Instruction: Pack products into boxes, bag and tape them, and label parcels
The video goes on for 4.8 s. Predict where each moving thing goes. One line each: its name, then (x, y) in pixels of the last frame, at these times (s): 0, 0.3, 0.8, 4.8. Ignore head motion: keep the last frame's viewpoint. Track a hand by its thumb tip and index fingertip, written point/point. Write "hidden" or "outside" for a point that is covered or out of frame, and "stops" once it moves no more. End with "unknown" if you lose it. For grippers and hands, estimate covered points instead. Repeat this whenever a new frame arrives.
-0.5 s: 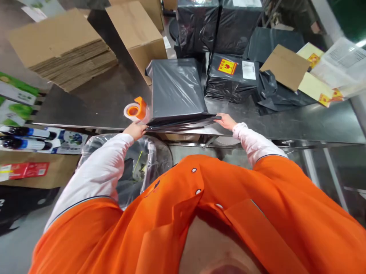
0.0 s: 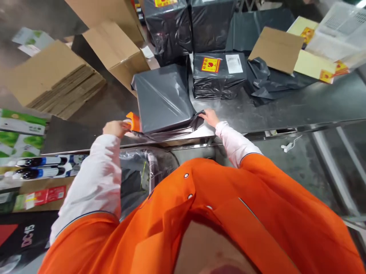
left hand: (128, 128)/(127, 125) (187, 104)/(189, 104) (200, 116)/(198, 113) (147, 123)/(139, 120)
right hand: (196, 114)/(199, 117) (195, 115)/(201, 118) (195, 116)/(200, 119) (213, 92)/(220, 97)

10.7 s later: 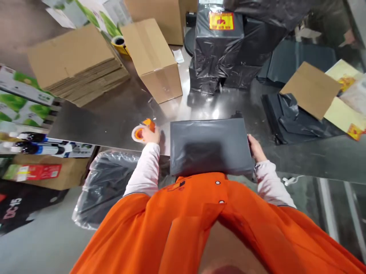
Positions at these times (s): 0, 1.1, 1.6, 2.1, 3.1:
box wrapped in a plain black bag: (210, 147) (186, 142) (186, 142) (186, 142) hidden
orange tape dispenser: hidden (150, 127) (145, 136) (146, 136) (192, 89)
right hand: (246, 132)/(244, 138) (148, 138)/(147, 140) (150, 142)/(148, 143) (154, 128)/(153, 126) unknown

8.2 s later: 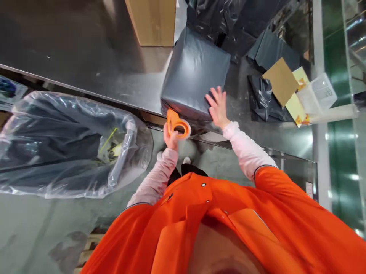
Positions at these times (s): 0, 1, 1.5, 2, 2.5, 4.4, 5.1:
box wrapped in a plain black bag: (196, 76) (187, 63) (191, 73) (195, 82) (214, 109) hidden hidden
orange tape dispenser: hidden (217, 133) (108, 73) (131, 67) (160, 60) (163, 74) (196, 144)
right hand: (207, 109)/(203, 96) (157, 95)/(149, 79) unknown

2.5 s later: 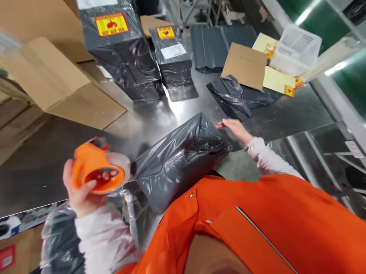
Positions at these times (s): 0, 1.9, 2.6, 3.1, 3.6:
box wrapped in a plain black bag: (180, 160) hidden hidden (175, 152) (161, 167)
orange tape dispenser: (100, 167) (127, 143) (188, 188) (145, 162) (199, 219)
left hand: (111, 176)/(101, 150) (121, 139)/(126, 132) (190, 197)/(178, 189) (139, 165)/(142, 159) (200, 233)/(188, 214)

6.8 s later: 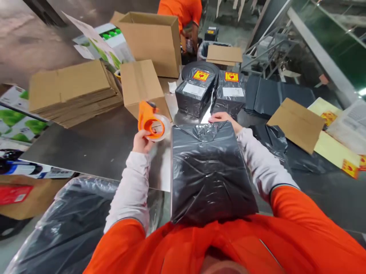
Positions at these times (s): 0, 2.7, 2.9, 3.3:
box wrapped in a plain black bag: hidden (206, 178) (241, 142) (208, 162)
orange tape dispenser: (153, 123) hidden (184, 157) (171, 235)

